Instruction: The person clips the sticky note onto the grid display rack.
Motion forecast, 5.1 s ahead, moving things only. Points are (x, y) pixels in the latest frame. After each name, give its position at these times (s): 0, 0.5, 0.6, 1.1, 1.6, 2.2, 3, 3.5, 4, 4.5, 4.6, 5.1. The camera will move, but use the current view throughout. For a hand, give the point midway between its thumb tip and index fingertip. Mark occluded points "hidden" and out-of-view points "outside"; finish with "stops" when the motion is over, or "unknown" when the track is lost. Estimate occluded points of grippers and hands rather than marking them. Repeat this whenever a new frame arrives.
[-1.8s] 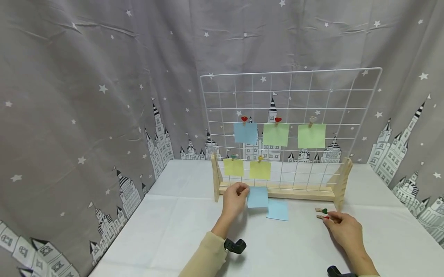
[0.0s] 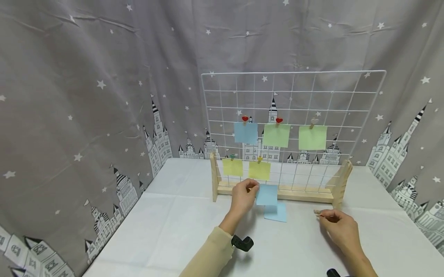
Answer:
light blue sticky note: (267, 195) (269, 194) (270, 194) (274, 193) (276, 192) (280, 188) (285, 182) (287, 178) (289, 177) stops
wooden clip with red heart: (320, 216) (318, 211) (317, 210) (309, 200) (304, 191) (301, 182) (298, 174) (295, 170) (292, 165) (291, 162) stops
left hand: (250, 185) (253, 184) (253, 184) (257, 183) (259, 181) (263, 177) (268, 172) (269, 168) stops
right hand: (311, 216) (307, 210) (306, 209) (300, 196) (296, 188) (294, 178) (292, 170) (289, 166) (287, 162) (284, 159) stops

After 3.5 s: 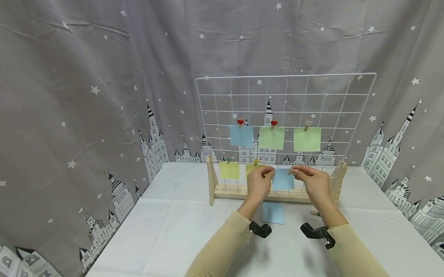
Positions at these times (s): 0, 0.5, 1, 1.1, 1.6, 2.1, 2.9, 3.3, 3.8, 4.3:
wooden clip with red heart: (291, 172) (288, 167) (287, 163) stops
right hand: (285, 168) (283, 164) (280, 161) (280, 161) (278, 162) (276, 162) (275, 161) (276, 160) (278, 160) (280, 161)

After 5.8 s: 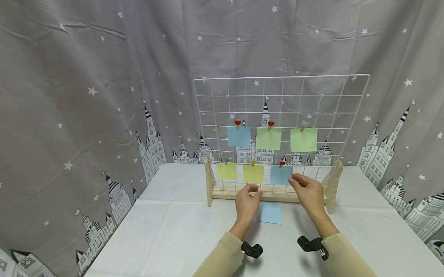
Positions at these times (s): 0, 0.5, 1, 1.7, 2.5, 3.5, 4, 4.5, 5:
light blue sticky note: (271, 213) (271, 213) (271, 213) (271, 213) (271, 213) (271, 213) (271, 210) (272, 208) (275, 204)
left hand: (252, 189) (251, 194) (252, 198) (252, 200) (254, 205) (254, 204) (255, 201) (255, 199) (258, 195)
right hand: (282, 176) (285, 182) (289, 189) (294, 194) (303, 198) (308, 204) (309, 208) stops

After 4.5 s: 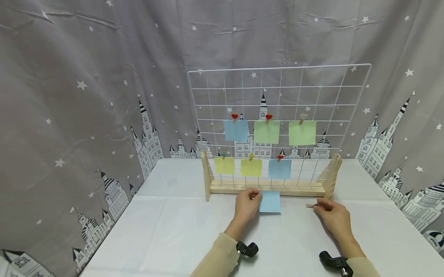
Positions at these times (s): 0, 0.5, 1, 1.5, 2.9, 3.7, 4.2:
light blue sticky note: (270, 202) (273, 199) (278, 195) (280, 193) (289, 188) (291, 187) (294, 186)
wooden clip with dark green heart: (312, 205) (311, 206) (311, 206) (312, 205) (316, 199) (314, 185) (314, 178)
left hand: (253, 194) (256, 190) (260, 186) (262, 184) (271, 179) (275, 177) (277, 177)
right hand: (307, 204) (307, 205) (305, 206) (306, 206) (307, 193) (308, 181) (308, 175)

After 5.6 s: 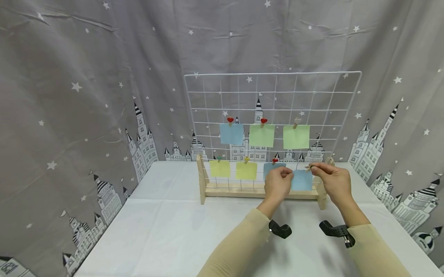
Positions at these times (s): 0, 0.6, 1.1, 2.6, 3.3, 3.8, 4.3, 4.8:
right hand: (303, 165) (302, 162) (301, 160) (296, 160) (296, 158) (296, 157) (297, 158) (293, 158)

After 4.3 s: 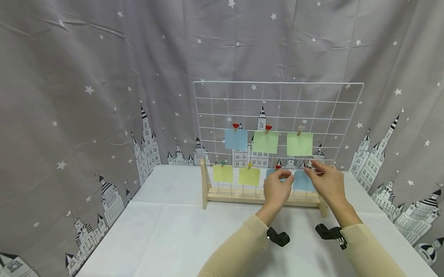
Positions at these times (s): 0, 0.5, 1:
right hand: (300, 164) (296, 164) (292, 168)

